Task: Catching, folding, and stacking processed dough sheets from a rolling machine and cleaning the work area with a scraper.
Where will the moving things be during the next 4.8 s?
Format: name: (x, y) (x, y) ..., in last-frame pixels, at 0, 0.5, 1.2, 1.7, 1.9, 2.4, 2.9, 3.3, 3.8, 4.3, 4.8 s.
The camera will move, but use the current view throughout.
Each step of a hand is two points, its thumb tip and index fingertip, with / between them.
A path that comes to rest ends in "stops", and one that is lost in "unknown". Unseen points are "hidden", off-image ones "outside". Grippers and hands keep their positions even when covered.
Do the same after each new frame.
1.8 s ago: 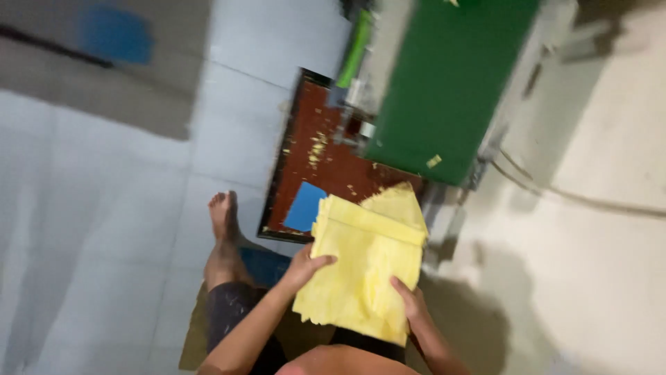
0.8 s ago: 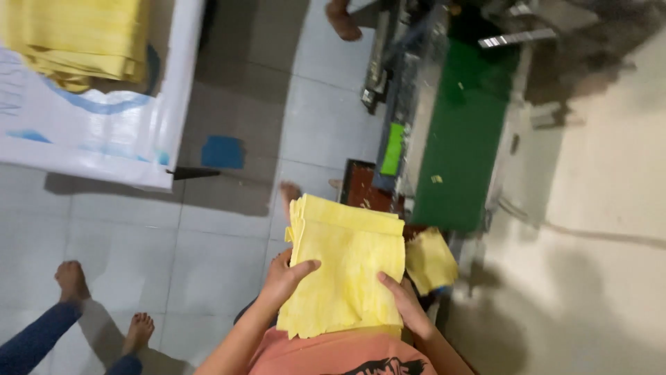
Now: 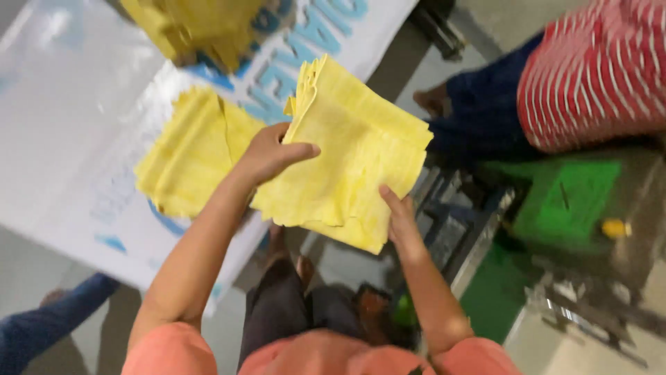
stack of folded yellow dough sheets: (346, 156) (290, 94) (284, 100) stops
left hand: (322, 154)/(311, 141) (262, 75)/(234, 70) (254, 185)/(217, 156) (185, 345)/(152, 336) outside outside/(217, 364) outside outside outside/(382, 370) outside outside
right hand: (380, 181)/(381, 181) (306, 115)/(315, 126) (298, 111)/(309, 76) (377, 362)/(385, 346) outside outside outside outside outside outside outside

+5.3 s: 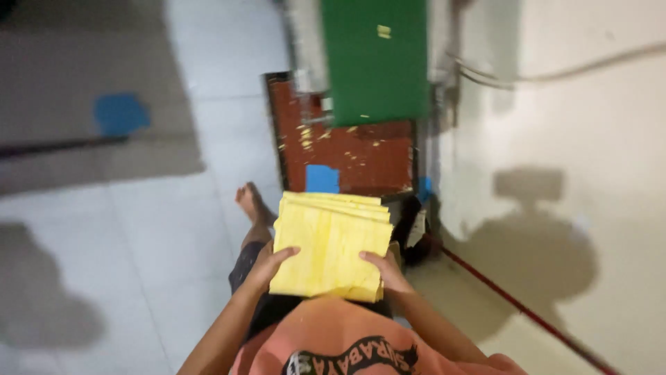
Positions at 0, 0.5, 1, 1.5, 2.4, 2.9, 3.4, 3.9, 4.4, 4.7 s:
stack of folded yellow dough sheets: (331, 247) (234, 235) (109, 176) outside outside outside outside hidden hidden hidden
left hand: (312, 249)/(298, 244) (153, 268)/(162, 260) outside/(11, 230) outside outside (23, 205)/(30, 209) (58, 246)/(62, 244) (176, 212)/(166, 212) (283, 197)/(280, 195) (299, 186)/(296, 185)
right hand: (351, 251)/(360, 241) (260, 232)/(283, 218) (75, 154)/(121, 134) outside outside (251, 142)/(261, 133) (292, 273)/(299, 263) (344, 310)/(345, 310) (417, 223)/(417, 218) (368, 208)/(369, 203)

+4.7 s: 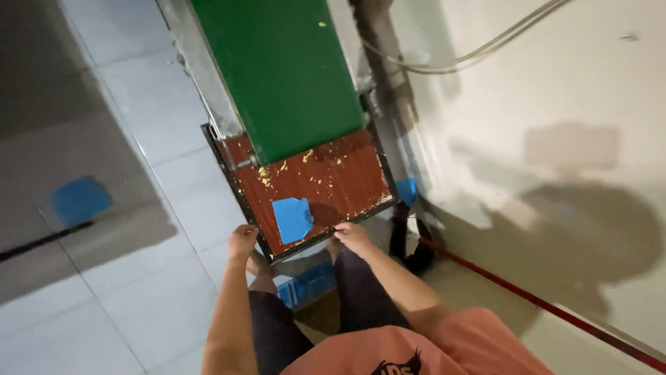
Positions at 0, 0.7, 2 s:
blue plastic scraper: (292, 220) (290, 215) (347, 135)
left hand: (258, 227)/(256, 226) (284, 219)/(271, 222) (264, 210)/(254, 197)
right hand: (335, 232)/(336, 225) (295, 218)/(309, 208) (345, 142)/(342, 143)

